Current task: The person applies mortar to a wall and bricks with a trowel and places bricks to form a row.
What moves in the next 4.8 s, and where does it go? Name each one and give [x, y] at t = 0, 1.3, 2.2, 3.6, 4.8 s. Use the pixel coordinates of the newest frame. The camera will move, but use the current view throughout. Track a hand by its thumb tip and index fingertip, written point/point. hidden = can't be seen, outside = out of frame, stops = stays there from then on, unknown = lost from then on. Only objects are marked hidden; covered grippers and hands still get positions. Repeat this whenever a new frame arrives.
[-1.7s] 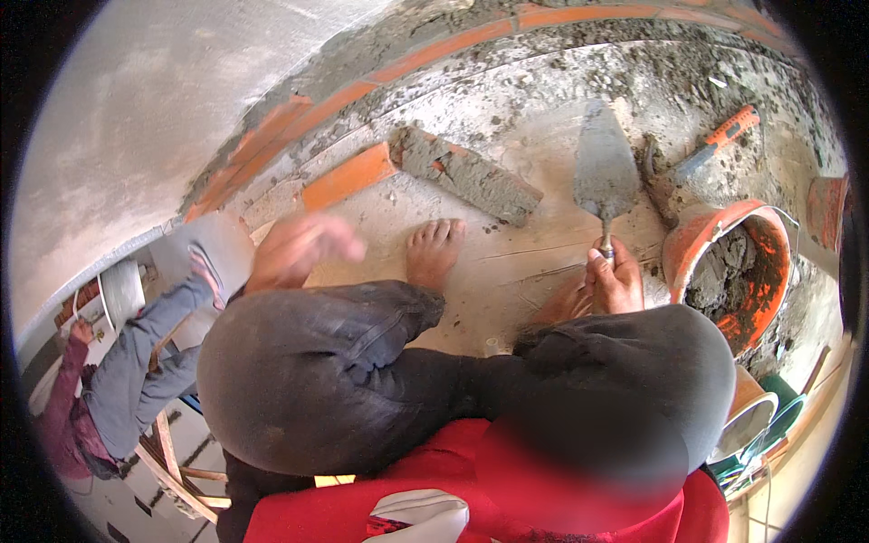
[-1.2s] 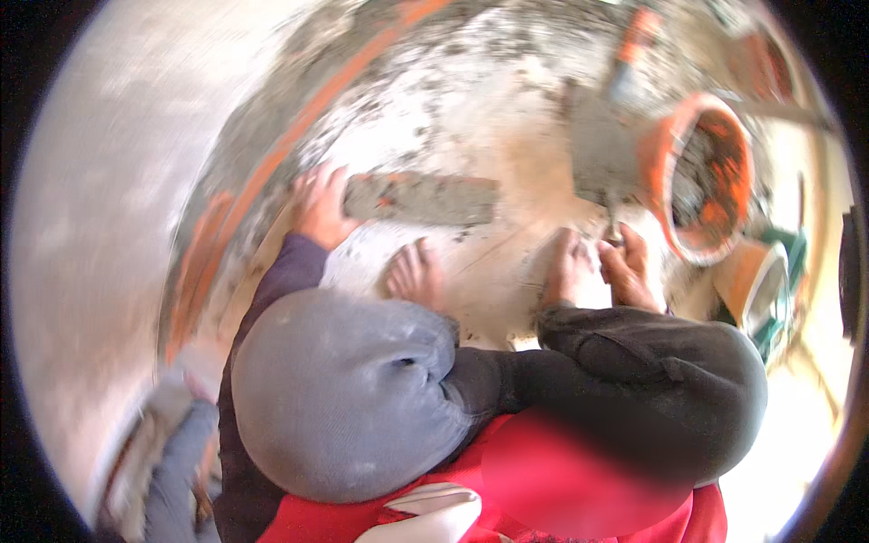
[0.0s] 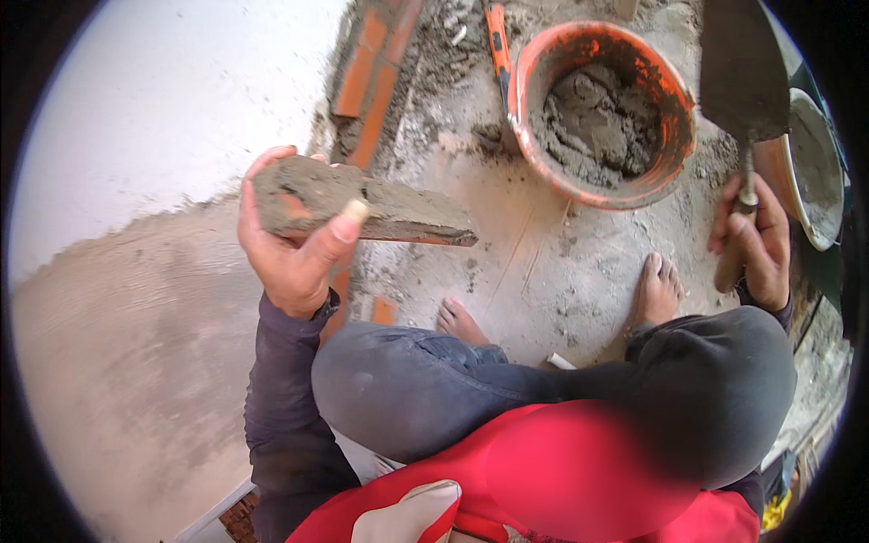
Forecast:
steel trowel with wooden handle: [745, 106] [651, 173] [693, 125] [641, 135] [637, 93]
long grooved terracotta brick tile: [369, 208] [596, 99] [613, 104] [638, 134] [638, 136]
left hand: [360, 208]/[300, 143] [608, 53]/[481, 27] [623, 97]/[500, 24] [665, 159]/[556, 60] [670, 157]/[537, 59]
right hand: [736, 223]/[727, 194] [678, 256]/[688, 245] [711, 233]/[710, 225] [665, 233]/[668, 214] [668, 228]/[667, 209]

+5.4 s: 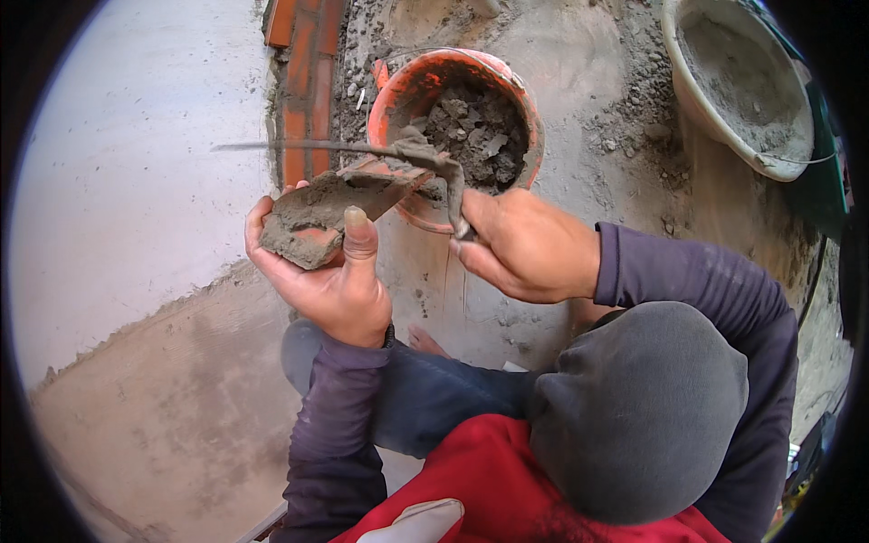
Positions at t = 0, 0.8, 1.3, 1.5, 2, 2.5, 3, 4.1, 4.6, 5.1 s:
steel trowel with wooden handle: [394, 152] [452, 146] [486, 7] [442, 15] [368, 71] [426, 190] [472, 176] [466, 151] [464, 102] [421, 149]
long grooved terracotta brick tile: [350, 202] [344, 213] [322, 191] [350, 194] [345, 181] [365, 238] [378, 265] [381, 272] [363, 240] [274, 201]
left hand: [362, 216]/[272, 197] [338, 240]/[237, 215] [193, 237]/[230, 194] [233, 201]/[284, 166] [310, 165]/[378, 121] [325, 215]/[397, 181] [346, 244]/[416, 217] [351, 247]/[413, 216] [336, 241]/[360, 192] [348, 206]/[296, 175]
right hand: [469, 246]/[484, 225] [491, 219]/[507, 208] [503, 178]/[499, 122] [475, 218]/[450, 143] [405, 252]/[404, 203] [518, 243]/[528, 219] [538, 241]/[547, 222] [531, 226]/[543, 209] [529, 212]/[546, 199] [506, 231]/[527, 211]

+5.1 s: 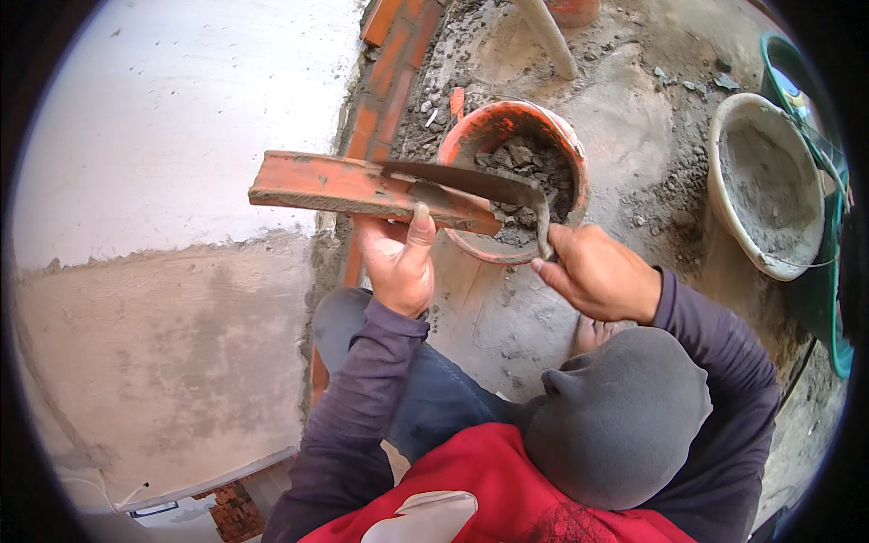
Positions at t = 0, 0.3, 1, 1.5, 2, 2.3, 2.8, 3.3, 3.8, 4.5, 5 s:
steel trowel with wooden handle: [492, 186] [482, 195] [530, 159] [559, 149] [670, 7] outside hidden hidden [249, 98] [372, 306] [380, 312]
long grooved terracotta brick tile: [369, 190] [384, 189] [322, 185] [348, 214] [422, 227] stops
nearly empty orange bucket with wire handle: [572, 11] [572, 11] [572, 11] [572, 11] [572, 11] [572, 11] outside outside [374, 204] [418, 336] [423, 331]
left hand: [421, 214]/[381, 173] [431, 217]/[391, 176] [371, 214]/[322, 172] [357, 230]/[365, 209] [408, 239]/[426, 232] [414, 239]/[429, 247] [380, 220]/[389, 220] [259, 88]/[310, 67] [240, 225]/[264, 196] [325, 327]/[336, 313] [327, 323]/[338, 308]
right hand: [541, 271]/[561, 260] [540, 276]/[554, 262] [573, 243]/[591, 235] [617, 218]/[631, 212] [661, 28]/[669, 40] outside unknown

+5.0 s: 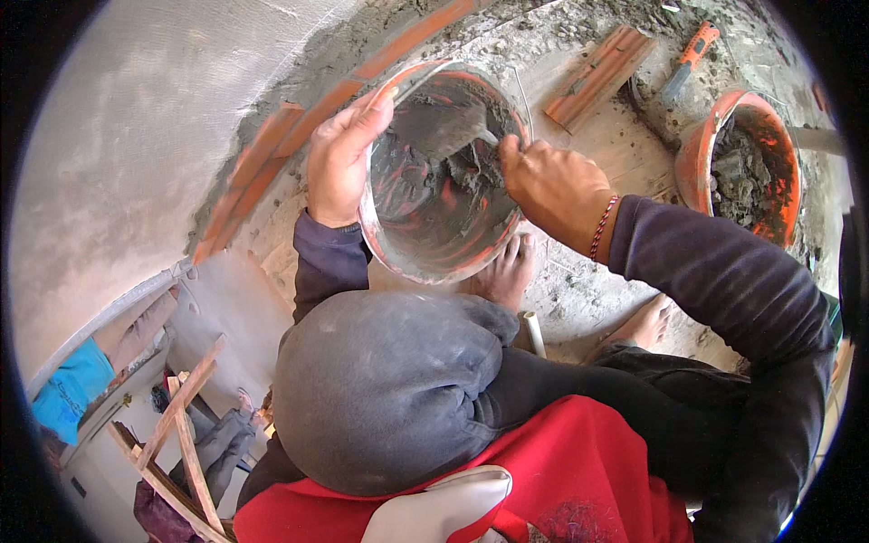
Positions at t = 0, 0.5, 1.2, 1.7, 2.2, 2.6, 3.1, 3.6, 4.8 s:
steel trowel with wooden handle: [464, 133] [441, 168] [436, 216] [438, 168] [464, 191] [478, 173] [481, 167] [476, 129] [476, 118]
left hand: [369, 104]/[393, 84] [366, 113]/[392, 94] [366, 123]/[393, 99] [384, 122]/[405, 107] [386, 110]/[407, 118] [408, 114]/[418, 132] [409, 107]/[415, 130] [402, 104]/[418, 107] [416, 116]/[423, 131]
right hand: [529, 181]/[523, 144] [506, 229]/[505, 216] [498, 257]/[498, 242] [507, 234]/[503, 215] [522, 223]/[523, 207] [528, 218]/[535, 206] [532, 210]/[539, 200] [521, 195]/[531, 185] [528, 189]/[535, 177]

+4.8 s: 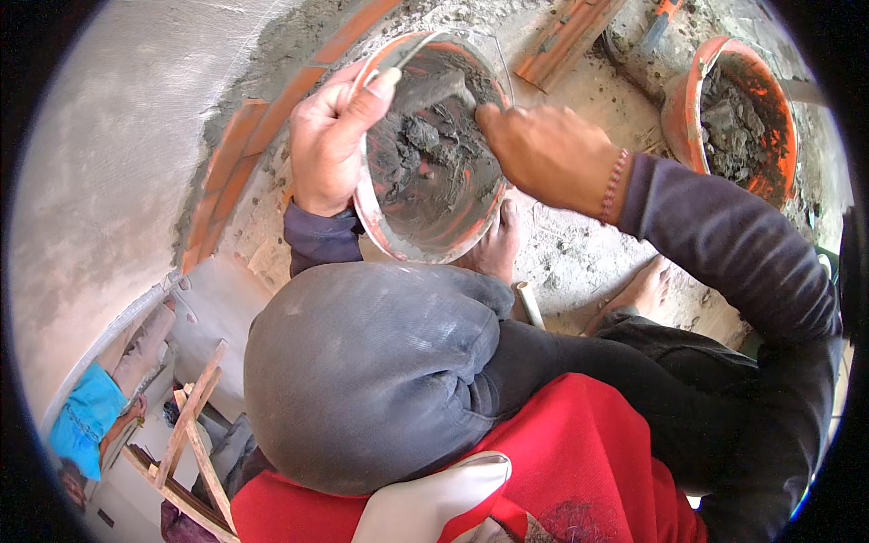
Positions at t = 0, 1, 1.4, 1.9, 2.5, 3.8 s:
steel trowel with wooden handle: [445, 87] [451, 208] [683, 125] [733, 207] [812, 256] [463, 51]
nearly empty orange bucket with wire handle: [430, 148] [420, 155] [380, 96] [417, 70] [424, 75] [430, 80]
left hand: [376, 89]/[386, 104] [319, 133]/[333, 119] [237, 123]/[276, 77] [285, 67]/[319, 34] [317, 59]/[343, 46] [312, 69]/[338, 33]
right hand: [507, 155]/[515, 142] [513, 224]/[500, 244] [765, 295]/[740, 269] [709, 264]/[719, 257] [688, 259]/[699, 249] [512, 146]/[514, 138]

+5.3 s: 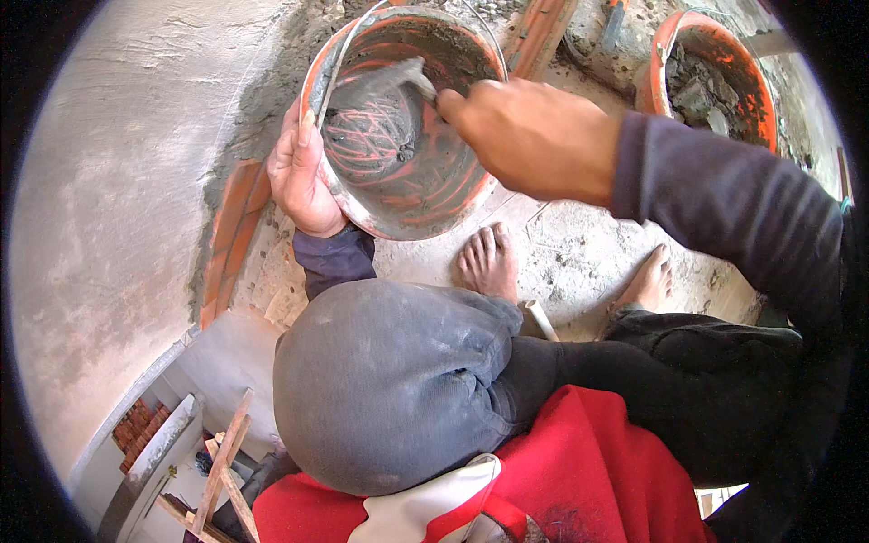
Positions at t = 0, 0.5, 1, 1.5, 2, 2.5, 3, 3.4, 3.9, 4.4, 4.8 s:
steel trowel with wooden handle: [401, 77] [434, 158] [445, 104] [464, 106] [447, 150] [513, 41] [495, 114] [493, 53] [483, 164] [664, 79] [730, 167]
nearly empty orange bucket with wire handle: [402, 124] [402, 126] [412, 123] [421, 121] [417, 131] [417, 129] [430, 127] [434, 125] [438, 125] [381, 111] [385, 107]
left hand: [298, 132]/[319, 101] [292, 128]/[313, 89] [321, 121]/[332, 87] [331, 114]/[336, 75] [336, 131]/[335, 85] [337, 121]/[337, 81] [382, 103]/[391, 117] [397, 98]/[393, 134] [384, 96]/[389, 104] [265, 117]/[295, 88] [267, 115]/[308, 82]
right hand: [482, 150]/[488, 142] [506, 181]/[504, 164] [520, 164]/[521, 151] [524, 165]/[526, 148] [519, 191]/[520, 181] [574, 98]/[563, 79] [539, 143]/[556, 139] [538, 93]/[543, 84] [526, 178]/[552, 188] [765, 217]/[733, 189] [729, 238]/[738, 222]

